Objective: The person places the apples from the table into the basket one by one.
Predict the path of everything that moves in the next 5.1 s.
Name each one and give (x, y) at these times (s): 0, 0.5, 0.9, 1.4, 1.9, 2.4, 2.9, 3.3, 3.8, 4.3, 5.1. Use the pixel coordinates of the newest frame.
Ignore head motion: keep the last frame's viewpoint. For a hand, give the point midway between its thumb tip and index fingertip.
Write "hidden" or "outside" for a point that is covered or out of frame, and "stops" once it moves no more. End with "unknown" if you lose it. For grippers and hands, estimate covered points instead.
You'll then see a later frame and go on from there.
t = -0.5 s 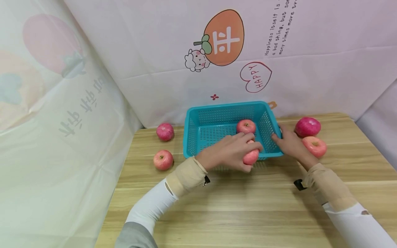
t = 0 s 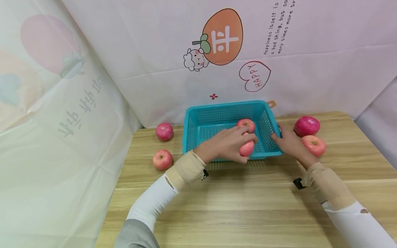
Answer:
pink-red apple: (244, 145) (239, 140) (237, 136) (235, 131) (236, 126) (235, 124) (233, 123) (231, 120) (229, 118) (228, 117) (227, 122)
left hand: (255, 151) (251, 144) (248, 141) (247, 135) (247, 130) (247, 128) (245, 126) (243, 124) (242, 121) (240, 120) (239, 125)

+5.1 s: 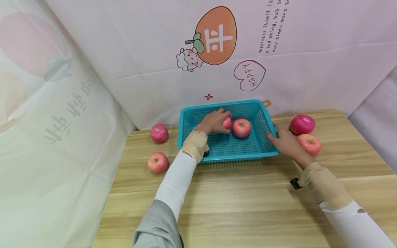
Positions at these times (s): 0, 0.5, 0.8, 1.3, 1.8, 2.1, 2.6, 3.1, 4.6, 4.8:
left hand: (234, 125) (233, 128) (233, 130) (233, 129) (235, 125) (233, 121) (225, 118) (214, 128) (177, 146) (175, 149)

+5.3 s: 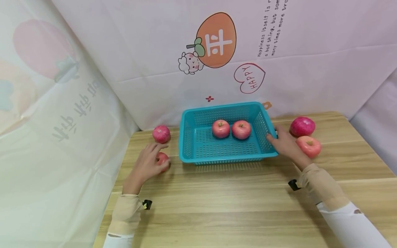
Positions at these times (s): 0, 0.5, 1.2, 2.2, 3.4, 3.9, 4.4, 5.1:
pink-red apple: (161, 162) (160, 161) (161, 162) (161, 161) (159, 159) (158, 155) (158, 152) (161, 147)
left hand: (172, 153) (172, 156) (174, 161) (173, 160) (171, 158) (170, 154) (170, 152) (172, 147)

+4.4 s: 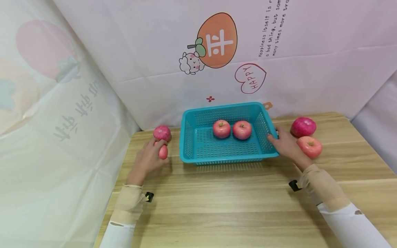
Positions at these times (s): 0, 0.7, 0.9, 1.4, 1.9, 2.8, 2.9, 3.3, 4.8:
pink-red apple: (159, 152) (161, 147) (162, 146) (167, 143) (176, 137) (187, 133) (189, 133) (194, 131) (211, 128)
left hand: (171, 152) (173, 147) (174, 145) (178, 142) (188, 138) (199, 135) (201, 135) (206, 134) (223, 131)

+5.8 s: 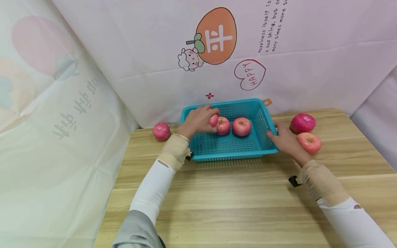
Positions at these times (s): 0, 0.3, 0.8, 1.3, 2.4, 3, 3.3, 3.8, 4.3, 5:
pink-red apple: (209, 120) (207, 118) (205, 116) (205, 117) (204, 123) (203, 127) stops
left hand: (222, 122) (219, 121) (217, 118) (217, 119) (216, 126) (216, 130) (216, 130) (217, 129) (214, 123) (192, 112)

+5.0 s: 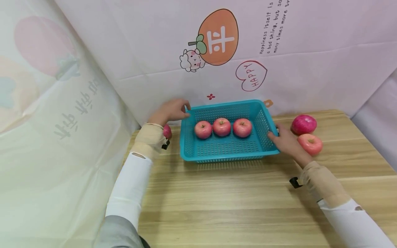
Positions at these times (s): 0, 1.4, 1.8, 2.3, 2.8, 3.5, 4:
left hand: (193, 113) (172, 126) (174, 128) (175, 130) stops

